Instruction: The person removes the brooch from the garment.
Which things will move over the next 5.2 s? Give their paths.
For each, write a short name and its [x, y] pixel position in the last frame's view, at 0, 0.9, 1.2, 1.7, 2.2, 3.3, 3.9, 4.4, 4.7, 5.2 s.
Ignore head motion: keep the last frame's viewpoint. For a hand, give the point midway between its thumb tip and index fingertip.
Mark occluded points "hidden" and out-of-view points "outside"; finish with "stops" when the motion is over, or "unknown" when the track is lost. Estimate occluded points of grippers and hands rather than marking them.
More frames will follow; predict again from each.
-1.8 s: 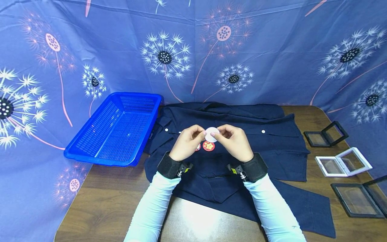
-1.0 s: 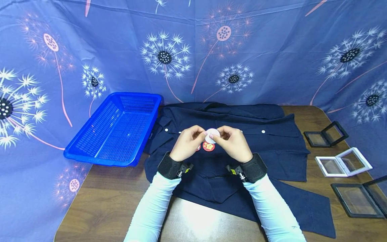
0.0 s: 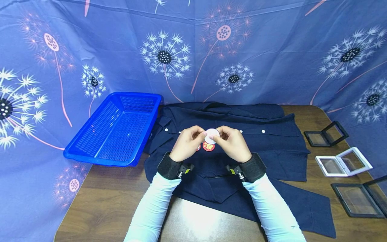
right hand: [216, 137] [216, 137] [216, 138] [215, 137] [219, 130] [219, 139] [220, 139] [220, 140] [220, 140] [223, 139]

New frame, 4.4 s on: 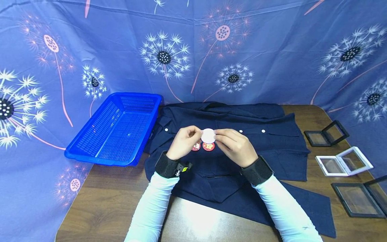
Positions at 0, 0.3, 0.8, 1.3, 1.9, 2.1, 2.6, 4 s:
purple and yellow round badge: [208, 136] [209, 136] [211, 136] [224, 131] [254, 124] [268, 123] [288, 124] [312, 133]
left hand: [206, 135] [207, 135] [208, 135] [196, 130] [188, 131] [186, 134] [185, 138] unknown
right hand: [219, 140] [219, 140] [222, 139] [236, 133] [267, 128] [280, 127] [300, 129] [321, 139]

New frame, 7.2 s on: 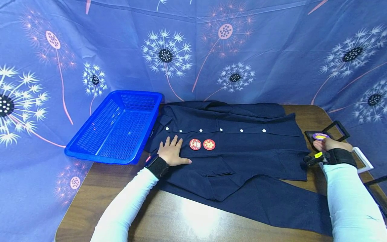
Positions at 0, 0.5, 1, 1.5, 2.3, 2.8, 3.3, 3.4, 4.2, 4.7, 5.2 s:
small black hinged display case: [327, 134] [327, 134] [327, 134] [325, 136] [325, 135] [325, 135] [325, 135] [324, 135] [316, 135] [311, 135] [309, 135]

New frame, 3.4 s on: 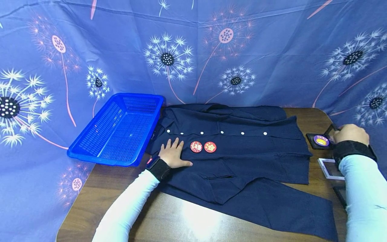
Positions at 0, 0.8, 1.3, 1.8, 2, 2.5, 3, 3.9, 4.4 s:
small black hinged display case: [325, 138] [317, 138] [312, 137] [310, 137] [310, 138] [310, 138] [310, 138] [320, 141] [320, 141]
right hand: [347, 133] [331, 139] [322, 140] [321, 143] [320, 141] [320, 140] [321, 141] [275, 116] [240, 123]

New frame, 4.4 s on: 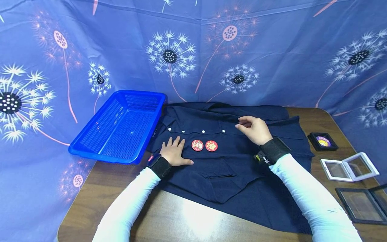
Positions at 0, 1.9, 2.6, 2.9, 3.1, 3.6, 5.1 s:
right hand: [242, 122] [205, 145] stops

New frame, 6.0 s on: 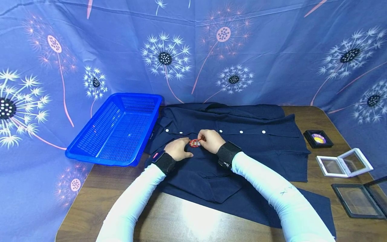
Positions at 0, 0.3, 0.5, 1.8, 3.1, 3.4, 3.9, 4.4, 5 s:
red and white round badge: [195, 143] [194, 144] [194, 145] [193, 151] stops
right hand: [203, 142] [202, 142] [202, 144] [202, 153] [203, 155] [203, 156] [202, 156] stops

